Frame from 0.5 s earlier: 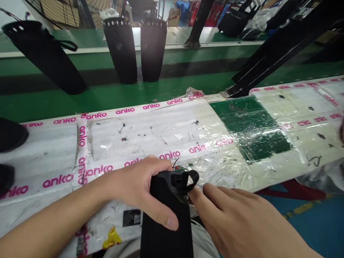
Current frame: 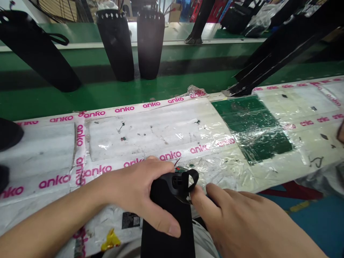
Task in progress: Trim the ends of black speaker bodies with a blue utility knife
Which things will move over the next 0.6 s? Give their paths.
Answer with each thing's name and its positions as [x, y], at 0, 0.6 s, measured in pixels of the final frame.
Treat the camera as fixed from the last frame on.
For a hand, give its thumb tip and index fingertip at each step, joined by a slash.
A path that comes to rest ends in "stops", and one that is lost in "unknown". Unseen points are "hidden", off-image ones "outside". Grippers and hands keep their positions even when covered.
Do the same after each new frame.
black speaker body: [168, 219] [180, 234]
blue utility knife: [193, 203] [226, 231]
left hand: [179, 237]/[168, 191] [202, 235]/[174, 183]
right hand: [223, 219]/[194, 201] [198, 238]/[195, 215]

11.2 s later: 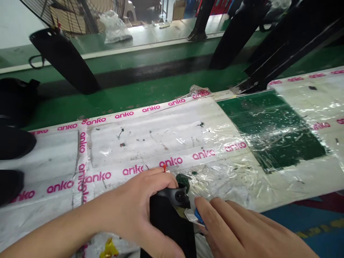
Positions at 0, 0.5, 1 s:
left hand: outside/[169, 203] outside/[167, 204] outside/[172, 212]

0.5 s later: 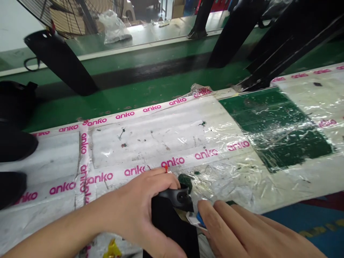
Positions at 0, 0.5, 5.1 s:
black speaker body: [172, 229] [171, 228] [167, 221]
left hand: outside/[170, 205] outside/[175, 213] [199, 253]/[170, 194]

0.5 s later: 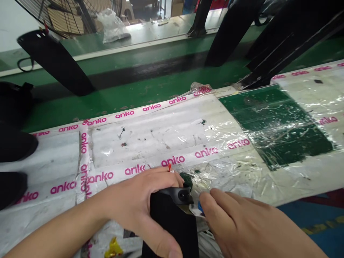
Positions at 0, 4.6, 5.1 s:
black speaker body: [172, 226] [168, 219] [165, 208]
left hand: outside/[175, 211] [199, 251]/[170, 192] [195, 235]/[164, 194]

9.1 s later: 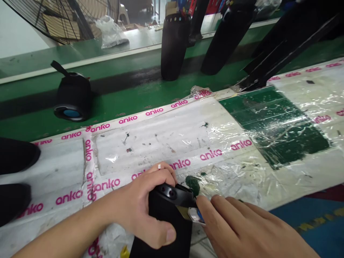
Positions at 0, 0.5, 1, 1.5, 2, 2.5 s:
black speaker body: [164, 226] [165, 227] [169, 230] [172, 244] [171, 240] [172, 243]
blue utility knife: hidden hidden [200, 210] [222, 219] [201, 209] [196, 203]
left hand: [173, 250]/[172, 195] [172, 246]/[172, 196] [176, 235]/[167, 201] [182, 231]/[171, 207] [177, 229]/[169, 205] [176, 225]/[171, 206]

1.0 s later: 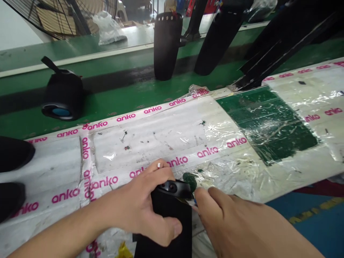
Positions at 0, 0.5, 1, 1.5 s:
black speaker body: [167, 224] [169, 237] [168, 233] [169, 236]
blue utility knife: [196, 204] [217, 212] [198, 204] [193, 198]
left hand: [173, 228]/[165, 196] [179, 224]/[168, 202] [174, 223]/[167, 200] [173, 219]/[168, 201]
right hand: [220, 215]/[199, 210] [238, 217]/[214, 209] [225, 214]/[204, 214] [229, 222]/[208, 218]

